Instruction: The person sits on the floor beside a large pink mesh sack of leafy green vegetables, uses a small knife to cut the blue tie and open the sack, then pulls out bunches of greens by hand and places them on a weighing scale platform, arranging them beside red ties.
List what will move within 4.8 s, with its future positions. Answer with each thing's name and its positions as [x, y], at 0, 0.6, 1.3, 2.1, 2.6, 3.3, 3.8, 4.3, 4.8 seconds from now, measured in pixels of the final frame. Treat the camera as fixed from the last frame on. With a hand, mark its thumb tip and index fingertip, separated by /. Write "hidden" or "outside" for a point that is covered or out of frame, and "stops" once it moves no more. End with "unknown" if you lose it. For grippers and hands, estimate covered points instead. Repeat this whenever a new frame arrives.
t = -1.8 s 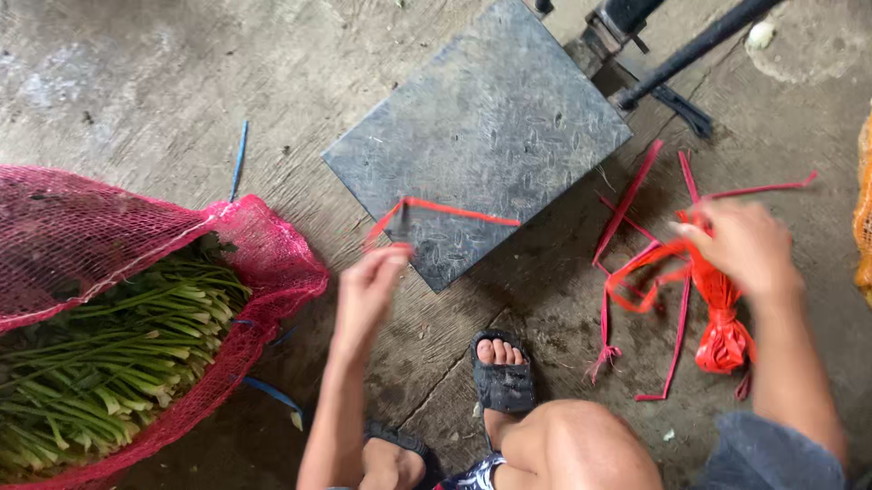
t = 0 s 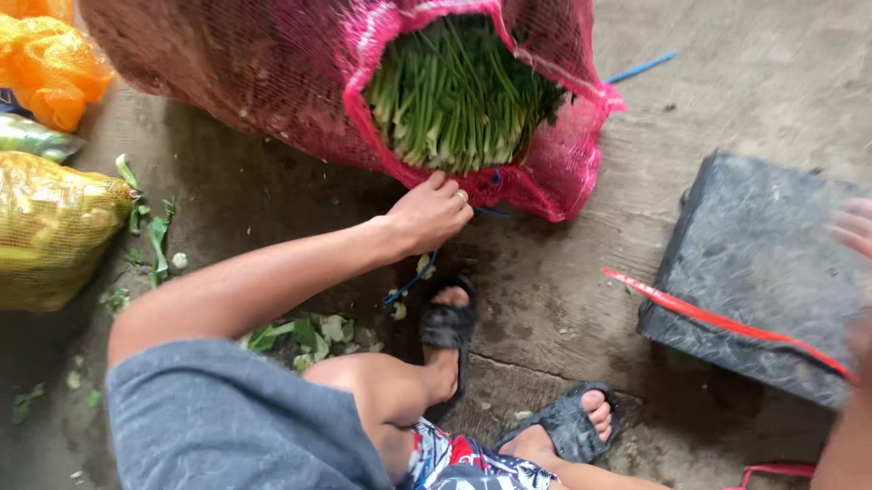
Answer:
large pink mesh sack of greens: [354, 82] [322, 48] [302, 17] [386, 79] stops
thick bunch of leafy celery: hidden [482, 93] [505, 105] [540, 117] [551, 106] [617, 89] [641, 71] [631, 76] [608, 89]
left hand: [454, 228]/[459, 218] [456, 137]/[427, 98] [430, 55]/[431, 59] [518, 119]/[487, 94] [558, 131]/[544, 113] [572, 128]/[561, 113] [621, 113]/[643, 109] [600, 124]/[612, 105] [575, 132]/[593, 121]
right hand: [779, 214]/[774, 182] [489, 89]/[506, 84] [495, 90]/[488, 76] [539, 116]/[545, 82] [556, 111]/[561, 94] [619, 108]/[609, 85] [613, 107]/[609, 85] [612, 110]/[604, 80] [591, 111]/[590, 99]

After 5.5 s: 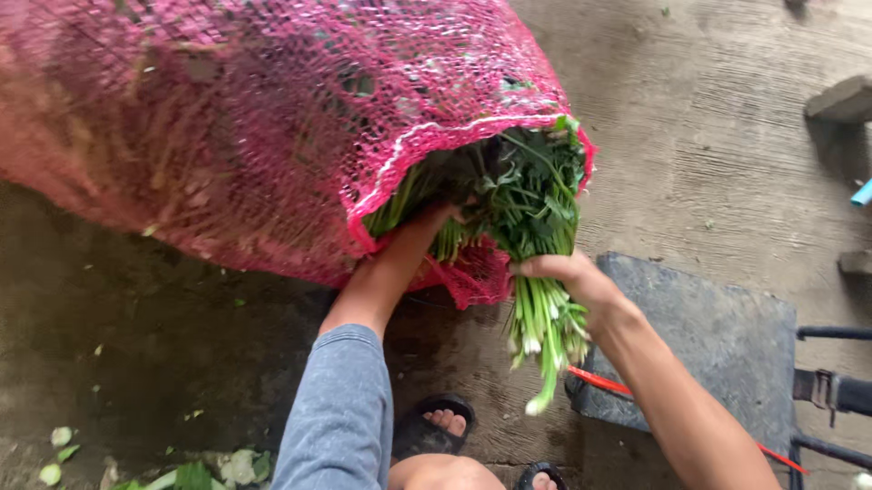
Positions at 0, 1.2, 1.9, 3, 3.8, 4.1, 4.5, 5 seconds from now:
thick bunch of leafy celery: [538, 245] [803, 468] [617, 351] [299, 411] [256, 383] [269, 364] stops
left hand: [494, 201]/[492, 171] [484, 218]/[484, 206] [480, 396]/[478, 348] [354, 410]/[383, 382] [307, 393]/[335, 351] [328, 372]/[349, 345] [343, 374]/[363, 347] [359, 373]/[380, 347]
right hand: [532, 276]/[521, 265] outside [624, 428]/[573, 412] [369, 426]/[371, 384] [331, 429]/[320, 402] [343, 439]/[336, 403] [340, 385]/[340, 371] [358, 390]/[364, 376]

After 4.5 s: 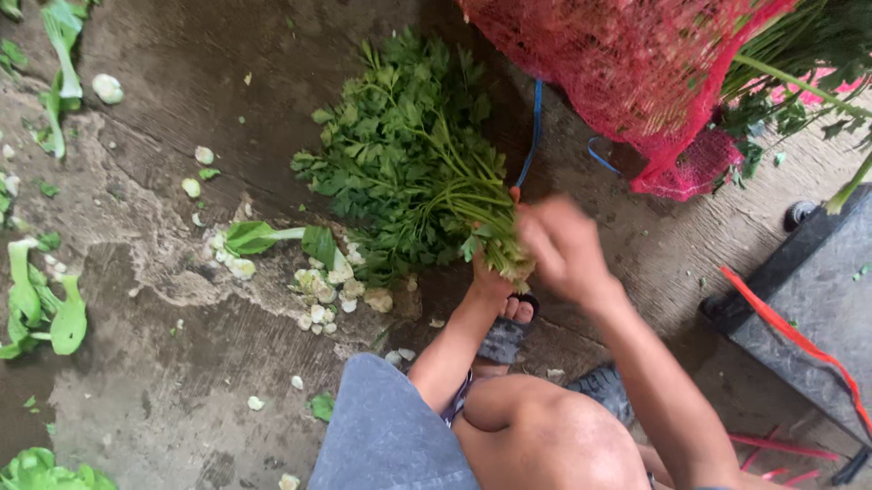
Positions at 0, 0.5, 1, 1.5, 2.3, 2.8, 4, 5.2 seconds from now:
thick bunch of leafy celery: [420, 170] [417, 171] [468, 203] [474, 214] [796, 452] outside outside outside
left hand: [480, 209]/[510, 189] [493, 214]/[523, 197] [483, 225]/[510, 210] [507, 237]/[540, 229] [608, 420]/[622, 410] [850, 401]/[815, 373] [700, 311]/[715, 310] [763, 3]/outside
right hand: [505, 218]/[506, 203] [513, 230]/[520, 219] [513, 255]/[522, 257] [495, 262]/[514, 245] outside/[667, 442] [823, 439]/[849, 411] [801, 417]/[811, 410] [729, 129]/[713, 118]

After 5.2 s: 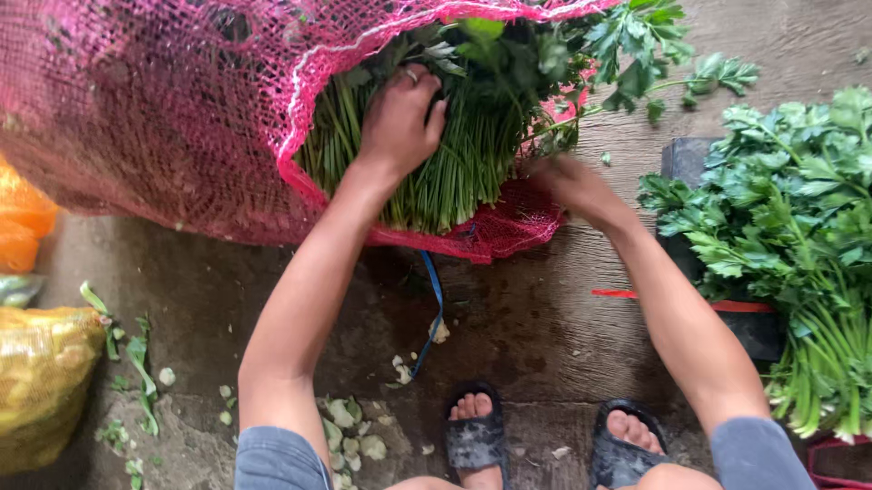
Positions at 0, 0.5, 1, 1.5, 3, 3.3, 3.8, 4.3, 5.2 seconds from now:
bunch of leafy celery: [511, 109] [510, 116] [501, 128] [526, 125] [540, 123] [615, 189] outside [832, 135] [551, 306]
left hand: [440, 105]/[437, 83] [479, 190]/[481, 179] [439, 187]/[454, 172] [453, 190]/[458, 175] [477, 170]/[485, 149] [478, 157]/[481, 131] [543, 138]/[546, 96] [493, 227]/[499, 253] [568, 381]/[578, 370]
right hand: [525, 163]/[523, 158] [464, 163]/[474, 143] [465, 171]/[470, 143] [497, 176]/[493, 165] [509, 197]/[503, 190] [592, 282]/[565, 269] outside/[853, 317] [767, 409]/[705, 308] [580, 342]/[572, 360]

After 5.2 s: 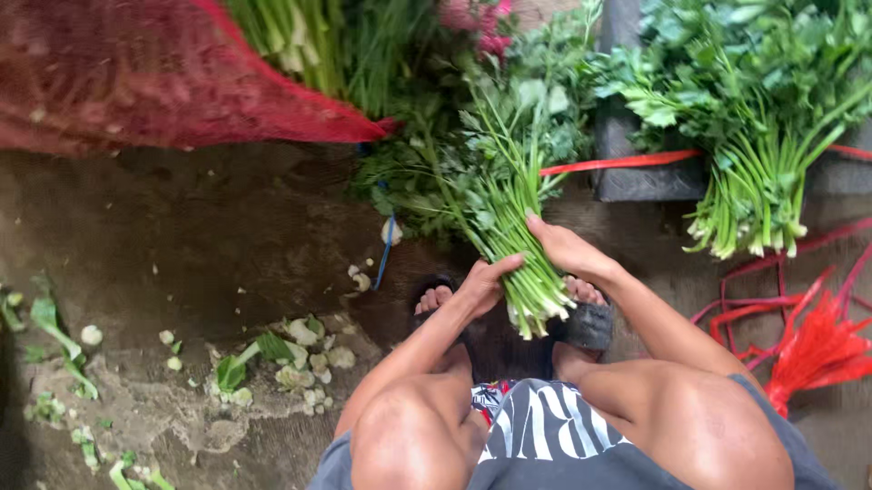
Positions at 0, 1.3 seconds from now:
bunch of leafy celery: [497, 197] [421, 201]
left hand: [518, 261]/[526, 252] [453, 246]/[480, 256]
right hand: [526, 225]/[520, 246] [475, 295]/[464, 270]

